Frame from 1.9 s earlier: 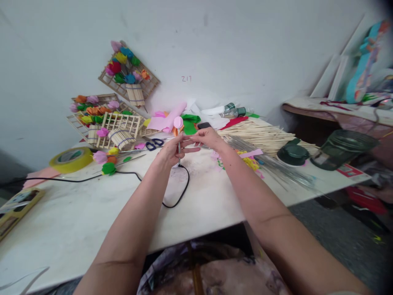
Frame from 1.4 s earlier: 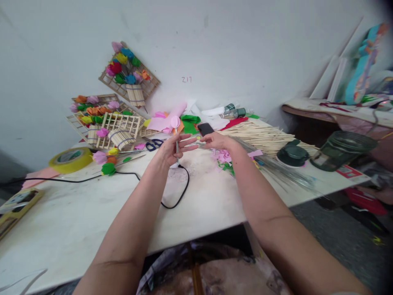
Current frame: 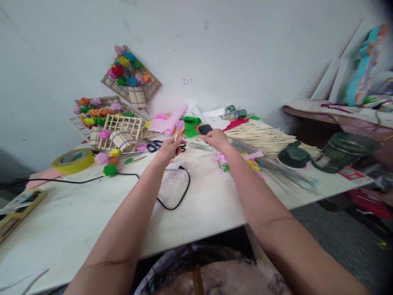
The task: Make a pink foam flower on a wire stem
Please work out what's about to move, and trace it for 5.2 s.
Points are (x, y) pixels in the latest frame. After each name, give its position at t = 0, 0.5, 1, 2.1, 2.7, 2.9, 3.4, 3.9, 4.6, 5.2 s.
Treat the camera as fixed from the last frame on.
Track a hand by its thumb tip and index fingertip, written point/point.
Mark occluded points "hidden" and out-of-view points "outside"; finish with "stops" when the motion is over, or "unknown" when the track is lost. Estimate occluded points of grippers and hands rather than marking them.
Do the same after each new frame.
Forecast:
pink foam flower on wire stem: (179, 128) (179, 130) (176, 134) (175, 138) (176, 137) (177, 137) (178, 136) (175, 135) (177, 139) (178, 145)
left hand: (184, 137)/(186, 144) (177, 138)/(179, 143) (174, 145)/(175, 148) (171, 146)/(173, 150) (171, 147)/(172, 149) (171, 147)/(173, 150) (175, 145)/(175, 151) (175, 145)/(173, 150) (172, 148)/(172, 152) (170, 153)/(172, 156)
right hand: (202, 140)/(206, 145) (193, 131)/(195, 138) (182, 122)/(180, 133) (179, 138)/(176, 137) (180, 139)/(177, 138) (180, 139)/(176, 138) (180, 136)/(176, 130) (178, 135)/(175, 134) (178, 138)/(177, 137) (178, 143)/(177, 144)

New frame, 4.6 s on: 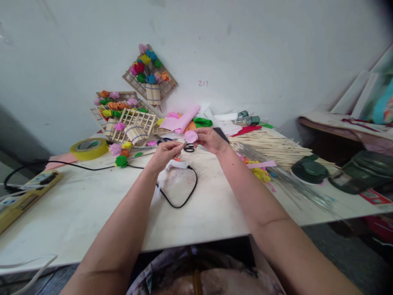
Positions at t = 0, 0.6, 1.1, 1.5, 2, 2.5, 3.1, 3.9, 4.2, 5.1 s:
pink foam flower on wire stem: (190, 138) (190, 144) (192, 144) (193, 147) (195, 148) (193, 144) (185, 137) (182, 136) (182, 137) (185, 138)
left hand: (185, 147)/(184, 150) (183, 151)/(183, 154) (183, 150)/(184, 153) (185, 153)/(183, 156) (185, 154)/(183, 158) (185, 151)/(184, 153) (182, 145)/(179, 147) stops

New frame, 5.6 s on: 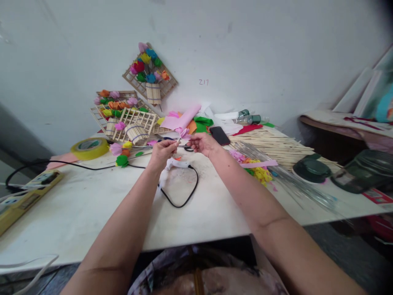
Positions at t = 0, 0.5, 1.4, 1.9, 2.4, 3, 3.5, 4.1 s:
pink foam flower on wire stem: (182, 134) (182, 134) (186, 137) (186, 138) (187, 140) (191, 141) (193, 143) (196, 147)
left hand: (181, 143)/(179, 146) (182, 144)/(179, 148) (183, 145)/(182, 147) (182, 146)/(180, 150) (183, 148)/(180, 150) (187, 147)/(185, 150) (187, 149)/(187, 151) (189, 153)/(191, 153)

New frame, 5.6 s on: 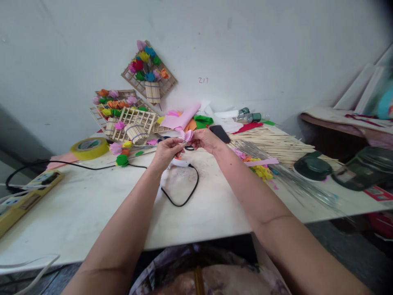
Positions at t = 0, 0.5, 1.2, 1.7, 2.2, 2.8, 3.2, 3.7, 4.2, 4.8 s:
pink foam flower on wire stem: (187, 136) (192, 143) (195, 147) (195, 145) (188, 139) (189, 141) (190, 142) stops
left hand: (187, 145)/(184, 143) (187, 151)/(185, 153) (189, 154)/(189, 154) (190, 152)/(189, 153) (186, 147)/(184, 146) (187, 149)/(184, 147) (187, 150)/(185, 148) (187, 150)/(186, 148) (190, 151)/(187, 154) (189, 149)/(187, 152)
right hand: (188, 137)/(189, 139) (189, 143)/(191, 142) (195, 144)/(192, 145) (193, 141)/(190, 141) (197, 121)/(202, 135) (195, 135)/(194, 136) (195, 139)/(194, 140) stops

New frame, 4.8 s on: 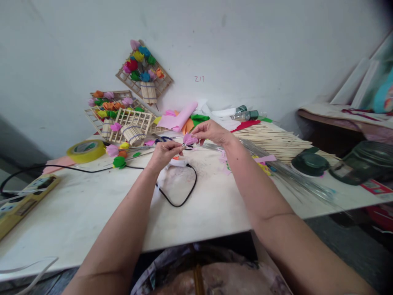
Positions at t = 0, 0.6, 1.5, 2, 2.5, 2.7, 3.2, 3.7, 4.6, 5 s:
pink foam flower on wire stem: (189, 140) (194, 145) (191, 142) (183, 138) (178, 134) (178, 134) (186, 140) (190, 144) (187, 140) (180, 135)

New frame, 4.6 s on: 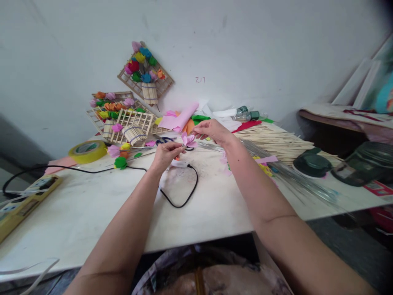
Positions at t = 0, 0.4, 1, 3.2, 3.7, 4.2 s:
pink foam flower on wire stem: (188, 140) (181, 135) (179, 134) (183, 136) (185, 138) (186, 138)

